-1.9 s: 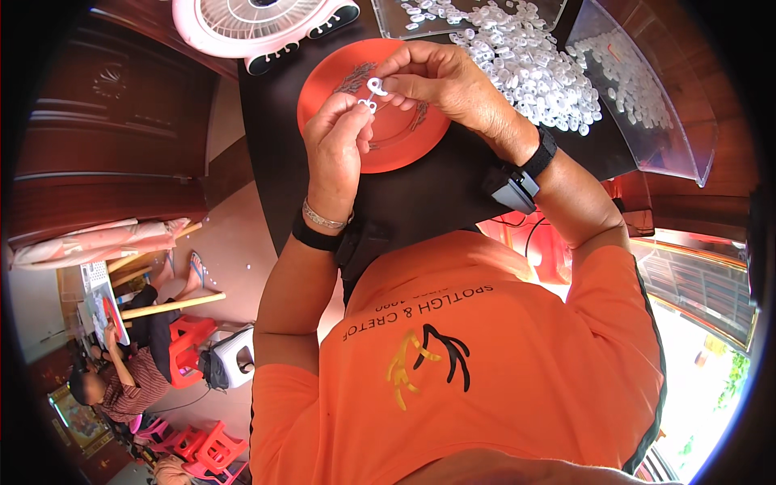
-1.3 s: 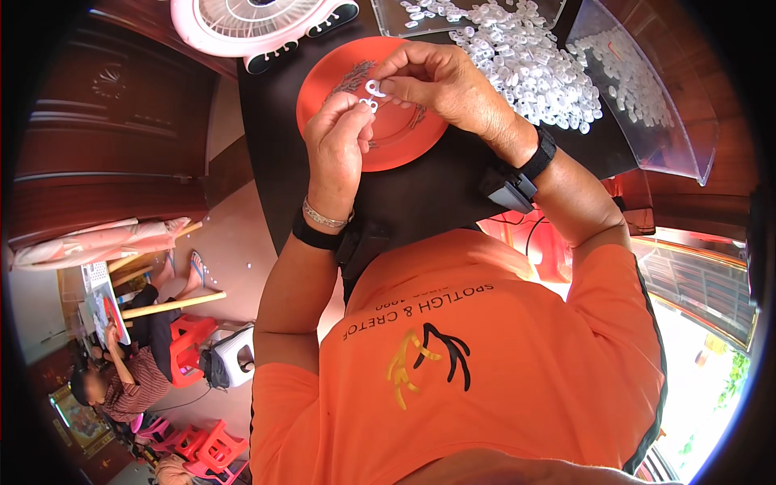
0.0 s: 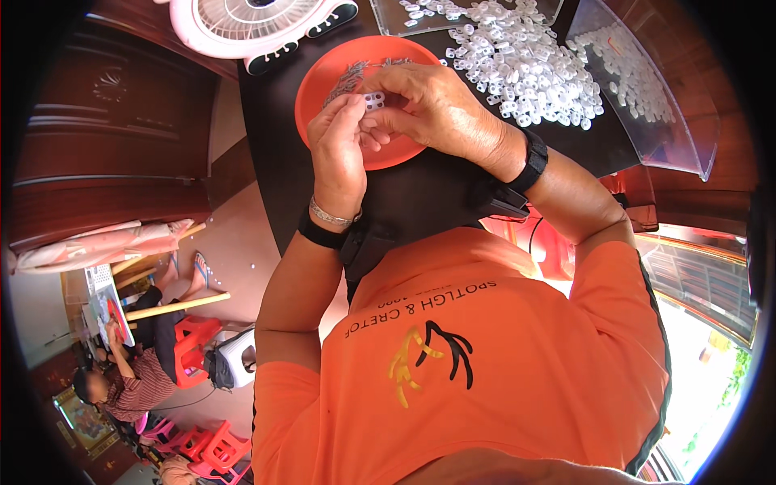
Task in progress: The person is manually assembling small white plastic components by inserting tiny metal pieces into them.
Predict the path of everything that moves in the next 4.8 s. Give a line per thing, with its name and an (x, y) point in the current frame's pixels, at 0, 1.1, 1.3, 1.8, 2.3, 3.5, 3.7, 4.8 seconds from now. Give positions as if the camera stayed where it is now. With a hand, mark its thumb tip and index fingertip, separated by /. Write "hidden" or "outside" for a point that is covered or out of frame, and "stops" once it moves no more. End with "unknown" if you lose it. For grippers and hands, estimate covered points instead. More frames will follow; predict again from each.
small white plastic piece: hidden hidden hidden hidden hidden (351, 100) (331, 92) (348, 86)
left hand: (355, 98)/(375, 104) (353, 97)/(374, 106) (351, 97)/(372, 108) (350, 96)/(369, 106) (351, 94)/(370, 107) (336, 87)/(355, 102) (318, 86)/(334, 98) (343, 88)/(356, 100)

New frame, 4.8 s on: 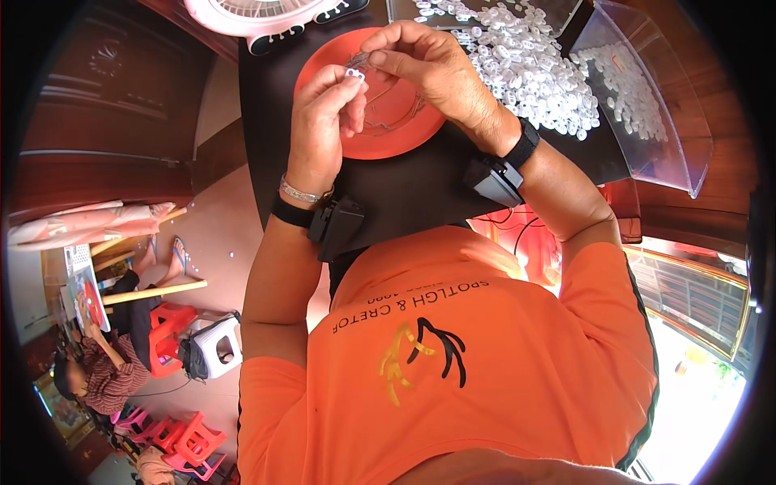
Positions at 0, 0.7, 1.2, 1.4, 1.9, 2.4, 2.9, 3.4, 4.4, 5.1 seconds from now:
small white plastic piece: (355, 74) (360, 80) (364, 83) (365, 84) (368, 87) (347, 78) (350, 80) (353, 81) (354, 82) (377, 88)
small white plastic piece: hidden hidden hidden hidden hidden hidden hidden (485, 35) hidden (387, 93)
tiny metal pin: (365, 58) (369, 62) (365, 69) (362, 74) (366, 81) hidden hidden hidden hidden hidden
left hand: (350, 76)/(361, 90) (357, 83)/(365, 95) (362, 85)/(367, 98) (363, 86)/(367, 100) (367, 89)/(372, 102) (344, 79)/(349, 97) (349, 81)/(352, 99) (351, 82)/(355, 100) (351, 83)/(358, 98) (372, 89)/(382, 100)
right hand: (376, 59)/(365, 54) (374, 65)/(365, 58) (371, 68)/(362, 65) (370, 71)/(362, 68) (370, 78)/(361, 76) (444, 25)/(443, 18) (467, 68)/(467, 58) (491, 44)/(487, 39) (475, 48)/(474, 43) (379, 81)/(376, 78)

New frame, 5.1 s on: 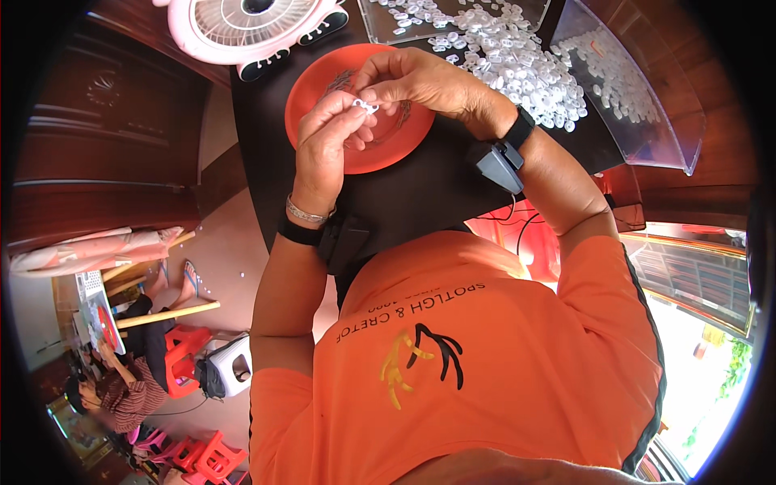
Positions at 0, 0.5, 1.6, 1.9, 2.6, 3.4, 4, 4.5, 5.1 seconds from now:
small white plastic piece: (360, 104) (339, 101) (334, 96) (334, 99) (340, 101) (347, 104) (344, 104) (344, 102) (353, 111)
small white plastic piece: (371, 108) (349, 103) (350, 104) (351, 104) (357, 84) (355, 87) (346, 97) (343, 93) (352, 102)
left hand: (356, 106)/(367, 115) (329, 104)/(342, 115) (329, 99)/(340, 110) (326, 102)/(336, 110) unknown
right hand: (362, 97)/(359, 95) (359, 107)/(346, 98) (357, 104)/(350, 99) (358, 113)/(346, 103) (363, 79)/(350, 78) (360, 84)/(349, 83) (354, 99)/(343, 91) (355, 114)/(336, 88) (351, 121)/(339, 92)

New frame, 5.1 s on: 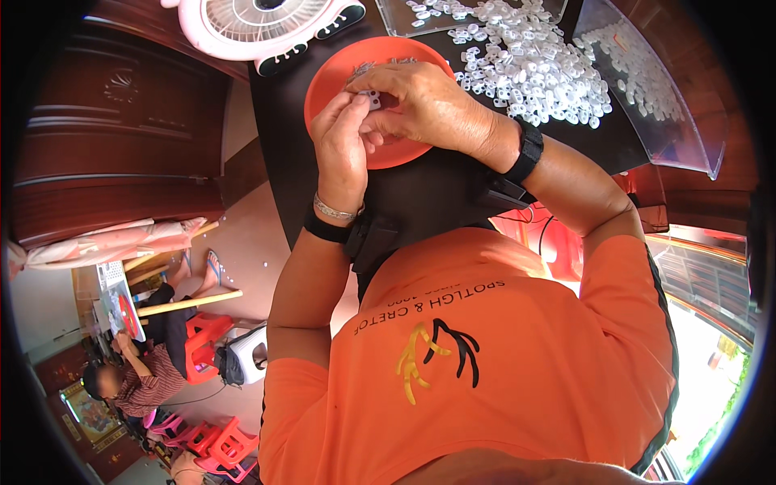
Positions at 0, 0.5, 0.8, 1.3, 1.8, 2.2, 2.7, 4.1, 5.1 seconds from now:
small white plastic piece: hidden hidden hidden hidden hidden hidden (419, 63) (333, 87) (370, 97)
left hand: (356, 94)/(372, 104) (354, 97)/(371, 106) (354, 100)/(372, 107) (349, 91)/(371, 101) (351, 95)/(371, 103) (357, 93)/(374, 105) (363, 94)/(383, 103) (328, 89)/(339, 95) (370, 99)/(376, 108)
right hand: (371, 114)/(358, 85) (369, 119)/(360, 94) (371, 115)/(372, 103) unknown

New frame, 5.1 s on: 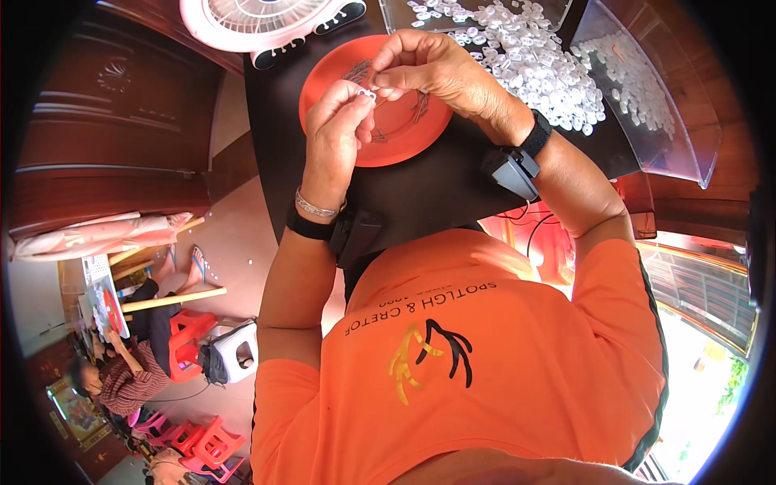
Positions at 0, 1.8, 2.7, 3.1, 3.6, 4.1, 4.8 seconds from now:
small white plastic piece: (367, 95) (354, 93) (368, 92) (363, 88) (351, 83) (354, 90) (365, 95)
small white plastic piece: hidden hidden hidden (472, 34) (364, 76) (364, 95) (371, 77)
left hand: (367, 96)/(372, 106) (359, 93)/(363, 105) (367, 93)/(371, 106) (362, 89)/(364, 103) (341, 87)/(360, 92) (347, 93)/(363, 98) (362, 96)/(367, 111)
right hand: (381, 80)/(379, 74) outside (503, 58)/(499, 47) (483, 39)/(474, 32) (375, 71)/(366, 68) (372, 95)/(365, 89) (379, 72)/(374, 70)

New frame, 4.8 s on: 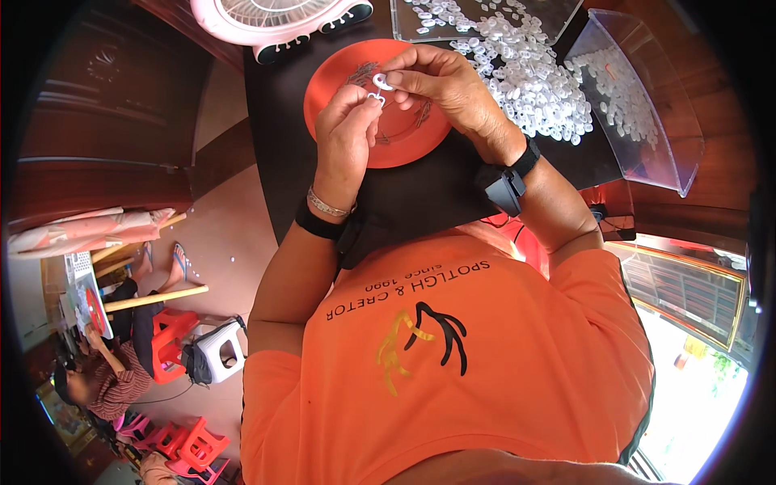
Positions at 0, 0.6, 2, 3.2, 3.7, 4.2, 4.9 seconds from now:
small white plastic piece: (382, 81) (383, 83) (373, 88) (382, 101) hidden hidden hidden
left hand: (373, 99)/(377, 113) (374, 103)/(378, 116) (367, 96)/(379, 107) (363, 98)/(378, 111) (358, 95)/(375, 108) (207, 283)/(323, 70) unknown
right hand: (391, 77)/(385, 74) (390, 80)/(386, 78) (380, 107)/(374, 90) (374, 118)/(378, 98) (377, 116)/(379, 102) (672, 52)/(683, 41) (532, 65)/(536, 53)

